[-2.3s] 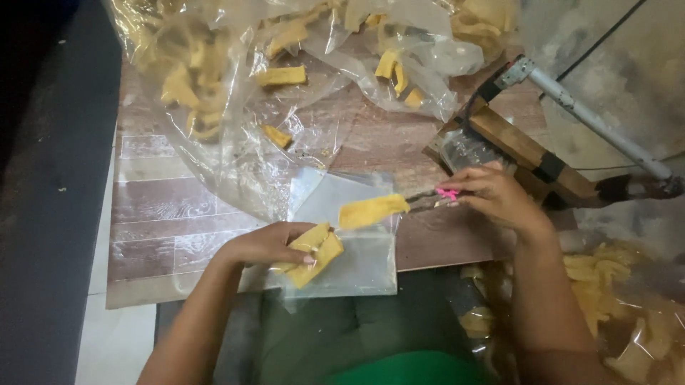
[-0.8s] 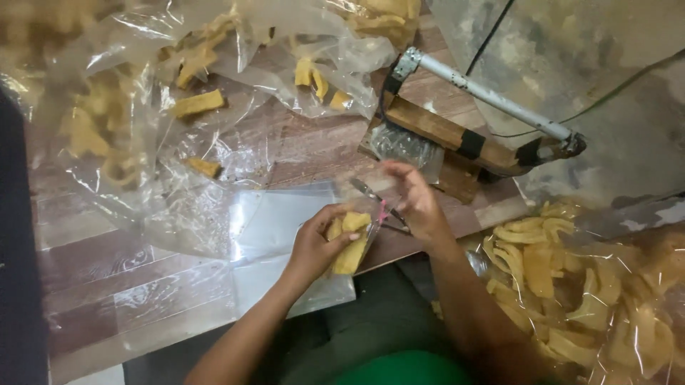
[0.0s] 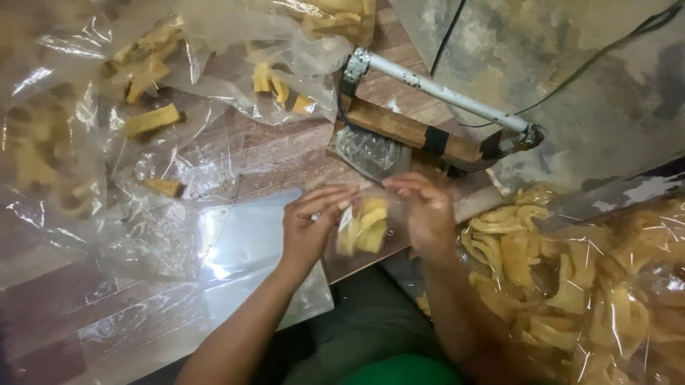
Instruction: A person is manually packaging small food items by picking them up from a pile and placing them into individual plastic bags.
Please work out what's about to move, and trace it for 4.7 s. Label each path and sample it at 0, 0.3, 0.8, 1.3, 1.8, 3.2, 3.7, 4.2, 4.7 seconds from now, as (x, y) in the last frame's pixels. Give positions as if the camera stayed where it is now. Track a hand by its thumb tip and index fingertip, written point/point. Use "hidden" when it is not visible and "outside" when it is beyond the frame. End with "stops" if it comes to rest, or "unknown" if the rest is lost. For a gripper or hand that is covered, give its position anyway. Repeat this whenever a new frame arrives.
small clear plastic bag: (364, 221) (377, 204) (400, 152) (405, 138) (388, 170) (492, 249) hidden hidden hidden
flat yellow food strip: (371, 219) (383, 208) (400, 157) (406, 144) (390, 175) hidden hidden hidden hidden
left hand: (352, 202)/(355, 194) (356, 187)/(364, 167) (387, 126)/(387, 123) (395, 87)/(393, 88) (380, 141)/(378, 137) (437, 275)/(415, 220) (441, 278)/(446, 243) (366, 251)/(365, 229) (265, 220)/(264, 205)
right hand: (391, 192)/(384, 184) (421, 178)/(415, 160) (451, 144)/(443, 144) (462, 115)/(458, 119) (424, 148)/(443, 143) (519, 256)/(502, 276) (590, 254)/(627, 233) (555, 213)/(543, 208) (295, 203)/(299, 203)

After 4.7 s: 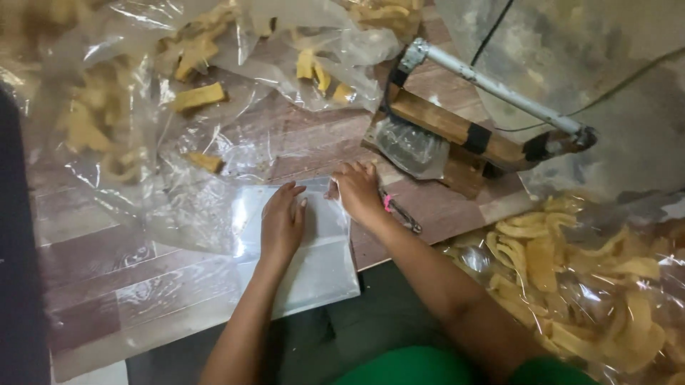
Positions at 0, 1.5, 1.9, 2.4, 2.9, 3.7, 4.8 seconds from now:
metal tongs with pink band: (392, 206) (392, 206) (365, 215) (371, 176) (343, 99) (369, 194) (303, 91)
small clear plastic bag: (317, 212) (325, 231) (311, 223) (301, 215) (307, 216) (294, 216) (267, 211)
curved yellow food strip: (322, 76) (322, 76) (322, 76) (322, 76) (320, 71) (300, 190) (264, 214)
left hand: (303, 203)/(303, 188) (330, 225)/(316, 231) (324, 243)/(337, 222) (282, 205)/(282, 197) (286, 207)/(287, 201) (256, 191)/(264, 181) (220, 202)/(227, 188)
right hand: (329, 190)/(333, 190) (312, 253)/(326, 245) (353, 231)/(347, 199) (365, 207)/(374, 184) (335, 114)/(346, 113) (369, 209)/(362, 195) (303, 96)/(305, 95)

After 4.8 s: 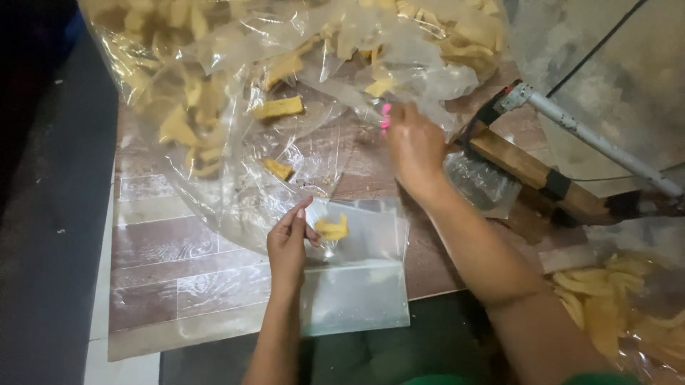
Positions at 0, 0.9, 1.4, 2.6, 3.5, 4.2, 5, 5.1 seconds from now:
metal tongs with pink band: (380, 115) (341, 143) (444, 222) (419, 247) (405, 221) (433, 214) (443, 229) (438, 233)
small clear plastic bag: (342, 228) (335, 227) (366, 237) (390, 249) (379, 230) (369, 232) (357, 240) (357, 240)
curved yellow food strip: (332, 229) (326, 227) (362, 245) hidden hidden hidden hidden hidden
wide yellow food strip: (278, 108) (288, 130) (370, 219) (395, 250) (383, 225) (375, 224) (348, 238) (347, 237)
left hand: (301, 213)/(307, 200) (296, 215)/(302, 201) (329, 225)/(336, 211) (360, 239)/(363, 225) (351, 230)/(351, 215) (326, 224)/(332, 212) stops
right hand: (394, 122)/(397, 121) (354, 160)/(352, 150) (466, 238)/(461, 216) (446, 260)/(439, 242) (434, 222)/(427, 214) (456, 239)/(449, 201) (452, 256)/(453, 214) (449, 261)/(450, 220)

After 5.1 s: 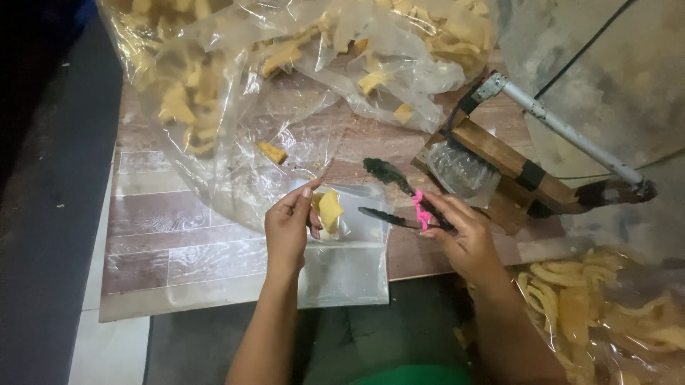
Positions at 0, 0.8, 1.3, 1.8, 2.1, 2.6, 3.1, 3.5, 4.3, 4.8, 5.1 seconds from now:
metal tongs with pink band: (412, 206) (402, 207) (425, 207) (438, 197) (433, 199) (406, 226) (410, 217) (455, 189) (386, 198) stops
small clear plastic bag: (338, 211) (346, 217) (347, 217) (320, 194) (319, 197) (359, 219) (341, 216) (297, 199) (323, 213) stops
wide yellow food strip: (330, 210) (339, 221) (339, 224) (313, 190) (316, 203) (329, 211) (338, 217) (296, 197) (313, 213) stops
left hand: (307, 191)/(315, 181) (320, 196)/(327, 188) (322, 198)/(329, 191) (287, 184)/(295, 169) (285, 177)/(293, 163) (342, 200)/(348, 190) (338, 238)/(319, 191) (310, 209)/(286, 184) (338, 223)/(323, 208) (336, 226)/(325, 212) (336, 225)/(327, 213)
right hand: (420, 232)/(424, 194) (411, 232)/(417, 196) (439, 227)/(443, 198) (444, 219)/(448, 190) (438, 223)/(443, 194) (430, 236)/(428, 216) (429, 226)/(424, 210) (448, 211)/(458, 186) (381, 214)/(375, 213) (379, 216)/(376, 221) (379, 217)/(376, 219)

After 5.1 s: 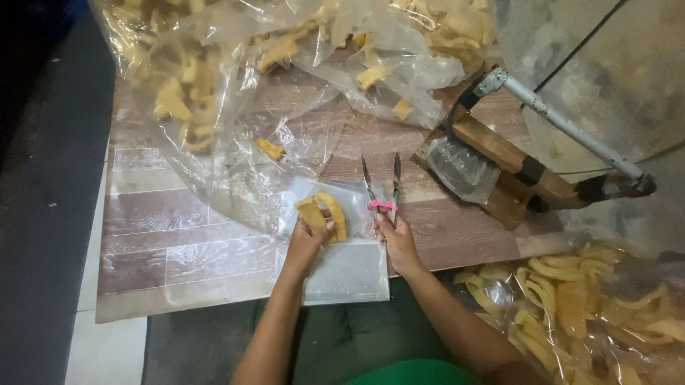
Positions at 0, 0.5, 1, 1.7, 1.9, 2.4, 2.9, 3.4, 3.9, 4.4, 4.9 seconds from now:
metal tongs with pink band: (382, 197) (382, 199) (382, 200) (382, 203) (380, 201) (392, 174) (308, 110) (301, 99) (294, 89) (286, 78) (364, 136)
long yellow food strip: (278, 50) (278, 50) (278, 50) (278, 50) (278, 50) (278, 50) (278, 50) (276, 61) (273, 73) (270, 87) (312, 126)
right hand: (378, 214)/(375, 216) (377, 212)/(373, 216) (379, 213)/(372, 212) (378, 213)/(371, 210) (378, 214)/(371, 211) (415, 185)/(386, 194) (334, 140)/(330, 114) (291, 61)/(290, 65) (299, 57)/(289, 48) (324, 99)/(319, 85) (377, 155)/(379, 129)

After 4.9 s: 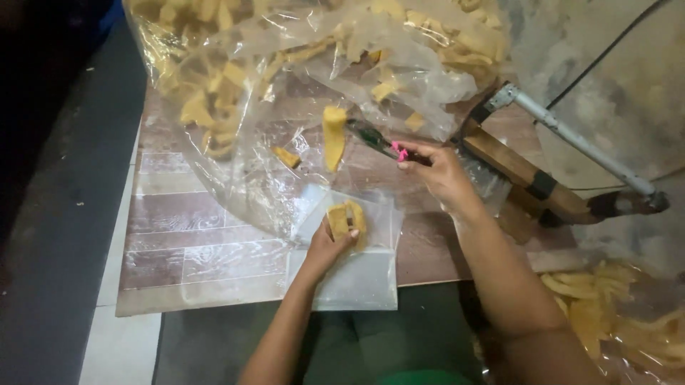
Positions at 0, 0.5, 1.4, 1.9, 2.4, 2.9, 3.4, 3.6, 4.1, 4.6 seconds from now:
metal tongs with pink band: (390, 148) (470, 185) (444, 221) (452, 217) (453, 218) (529, 198) stops
small clear plastic bag: (347, 222) (354, 215) (365, 241) (375, 246) (372, 231) (411, 252) (436, 235) (443, 231) (467, 219) (484, 217)
long yellow food strip: (334, 137) (382, 177) (368, 219) (377, 233) (366, 210) (414, 235) (434, 231) (444, 228) (468, 215) (487, 213)
left hand: (361, 234)/(345, 213) (362, 233)/(345, 193) (363, 244)/(362, 228) (372, 255)/(369, 234) (386, 231)/(369, 222) (424, 253)/(418, 230) (448, 239)/(443, 210) (443, 212)/(446, 210) (462, 193)/(469, 191) (482, 201)/(490, 191)
right hand: (397, 167)/(399, 142) (477, 194)/(466, 170) (448, 232)/(441, 212) (455, 237)/(446, 214) (443, 246)/(453, 219) (429, 230)/(439, 234) (449, 231)/(453, 230) (471, 220)/(465, 218) (503, 208)/(501, 207) (516, 225)/(518, 216)

